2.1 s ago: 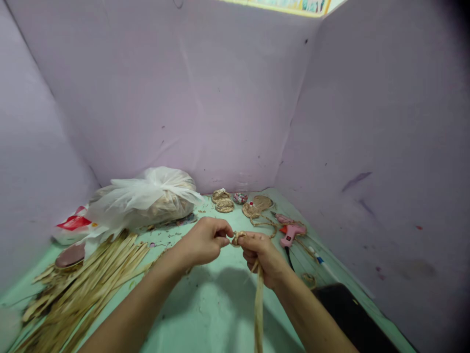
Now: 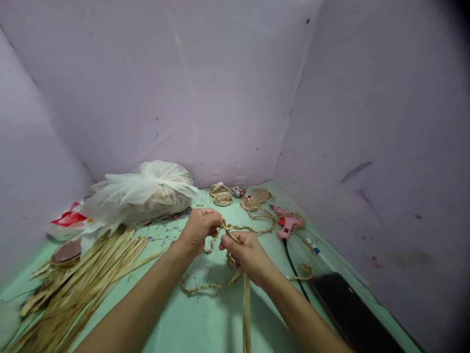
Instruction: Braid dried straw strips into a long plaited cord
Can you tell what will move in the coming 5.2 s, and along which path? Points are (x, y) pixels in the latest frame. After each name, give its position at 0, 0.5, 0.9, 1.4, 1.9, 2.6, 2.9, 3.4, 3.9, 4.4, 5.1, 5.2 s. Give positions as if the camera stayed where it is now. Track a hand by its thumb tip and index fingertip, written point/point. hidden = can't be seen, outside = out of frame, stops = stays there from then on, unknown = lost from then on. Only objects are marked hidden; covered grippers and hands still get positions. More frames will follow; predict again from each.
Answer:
plaited straw cord: (225, 227) (211, 225) (214, 214) (215, 220) (214, 221) (214, 219) (216, 220) (216, 222) (218, 224) (215, 222) stops
left hand: (222, 222)/(222, 223) (209, 223)/(210, 224) unknown
right hand: (221, 236)/(222, 249) (215, 222)/(214, 225) (217, 210)/(219, 220) (217, 218)/(220, 228) (218, 219)/(219, 227) (221, 221)/(219, 230) (221, 223)/(219, 230) (222, 227)/(218, 230) (221, 224)/(220, 231) (218, 227)/(218, 230) (216, 228)/(216, 227) (216, 229)/(216, 227)

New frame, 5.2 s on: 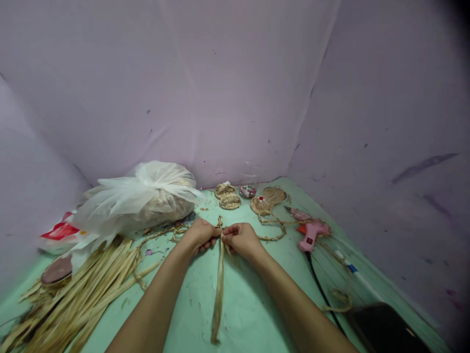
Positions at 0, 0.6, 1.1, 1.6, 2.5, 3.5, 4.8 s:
right hand: (223, 238)/(223, 236) (225, 240)/(224, 236) (227, 237)/(226, 240) (229, 232)/(229, 239) (230, 231)/(229, 234) (234, 234)/(233, 237) (222, 237)/(226, 238)

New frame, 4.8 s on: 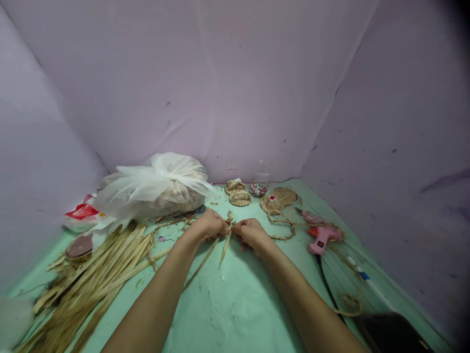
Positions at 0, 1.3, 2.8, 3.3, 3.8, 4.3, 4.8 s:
dried straw strip: (137, 270) (137, 270) (159, 258) (152, 247) (275, 274) (255, 245) (251, 261)
right hand: (232, 231)/(235, 232) (234, 229)/(235, 232) (167, 246)/(164, 248) (164, 228)/(163, 231) (270, 209)/(270, 209) (246, 223)/(244, 224) (237, 231)/(234, 230)

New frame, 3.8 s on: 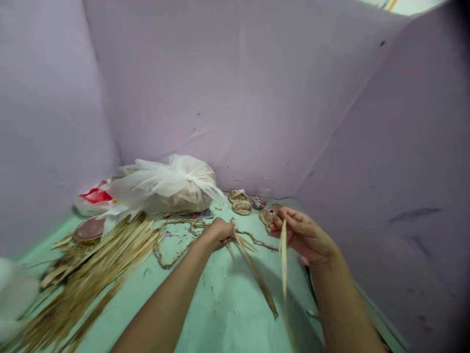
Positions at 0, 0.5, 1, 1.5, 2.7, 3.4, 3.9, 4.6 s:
dried straw strip: (284, 270) (260, 250) (253, 265) (253, 266) (226, 284) (212, 272) (211, 269) (204, 298)
right hand: (284, 217)/(282, 217) (251, 230)/(250, 230) (241, 236)/(237, 235) (242, 237)/(241, 238) (244, 242)/(235, 246) (235, 238)/(233, 237) (236, 235)/(235, 240) (241, 238)/(237, 237)

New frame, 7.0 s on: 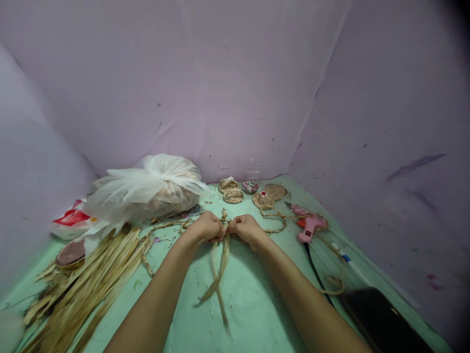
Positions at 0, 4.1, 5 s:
plaited straw cord: (225, 222) (190, 229) (224, 221)
dried straw strip: (218, 286) (261, 268) (247, 249)
dried straw strip: hidden (226, 251) (252, 248)
right hand: (230, 231)/(230, 232) (214, 234)/(213, 230) (237, 231)/(235, 232)

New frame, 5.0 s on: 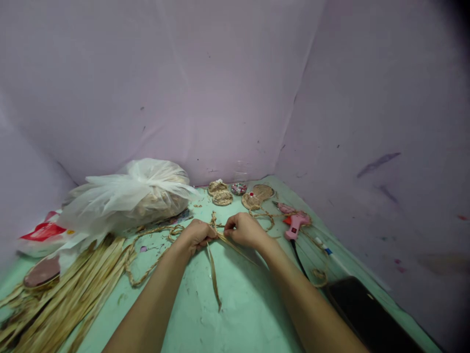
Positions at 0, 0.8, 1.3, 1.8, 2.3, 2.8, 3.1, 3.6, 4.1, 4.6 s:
dried straw strip: (237, 251) (236, 252) (239, 265) (242, 280) (242, 267) (227, 272) (222, 269) (221, 266) (235, 267) (245, 270)
dried straw strip: (242, 249) (239, 250) (213, 266) (198, 282) (195, 283) (199, 278) (196, 280) (195, 282) (195, 303) (201, 283)
left hand: (215, 237)/(212, 238) (217, 236)/(212, 238) (211, 239)/(210, 239) (215, 235)/(210, 236) (217, 234)/(209, 238) (215, 238)/(213, 242) (212, 239)/(214, 244) (209, 239)/(211, 245) (223, 248)/(222, 250) (217, 229)/(220, 233)
right hand: (227, 233)/(225, 235) (227, 234)/(226, 238) (215, 243)/(215, 240) (228, 231)/(222, 231) (217, 236)/(216, 239) stops

